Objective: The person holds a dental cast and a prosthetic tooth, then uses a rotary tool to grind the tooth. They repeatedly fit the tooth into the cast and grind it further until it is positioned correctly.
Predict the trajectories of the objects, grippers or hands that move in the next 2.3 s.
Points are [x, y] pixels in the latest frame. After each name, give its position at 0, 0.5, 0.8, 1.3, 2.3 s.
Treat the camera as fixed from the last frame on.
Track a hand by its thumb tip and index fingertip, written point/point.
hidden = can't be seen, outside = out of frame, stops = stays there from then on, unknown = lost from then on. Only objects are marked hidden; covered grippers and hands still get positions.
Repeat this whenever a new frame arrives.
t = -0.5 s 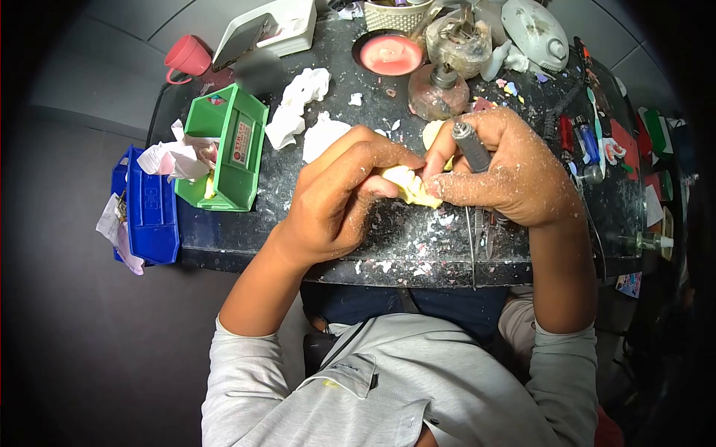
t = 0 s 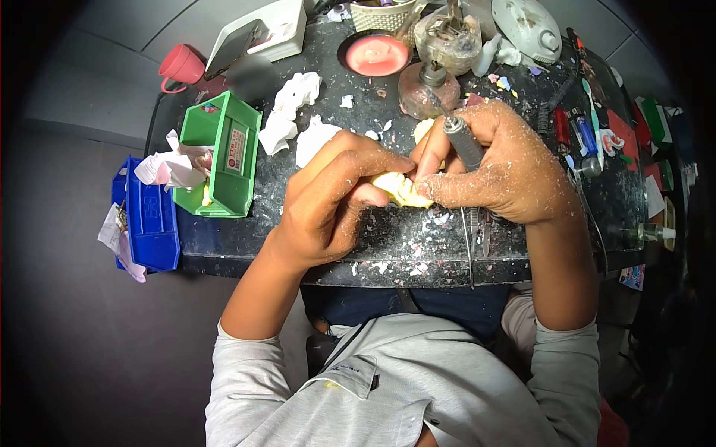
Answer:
yellow dental cast: [401, 189] [401, 194] [409, 186] [363, 157] [372, 166]
gray rotary tool: [463, 143] [468, 149] [468, 153] [474, 154] [465, 172]
left hand: [397, 193]/[400, 161] [403, 211]/[399, 171] [401, 226]/[404, 190] [398, 193]/[332, 83] [405, 208]/[360, 95]
right hand: [425, 197]/[432, 183] [427, 196]/[432, 181] [420, 194]/[420, 177] [417, 177]/[419, 155] [418, 190]/[424, 177]

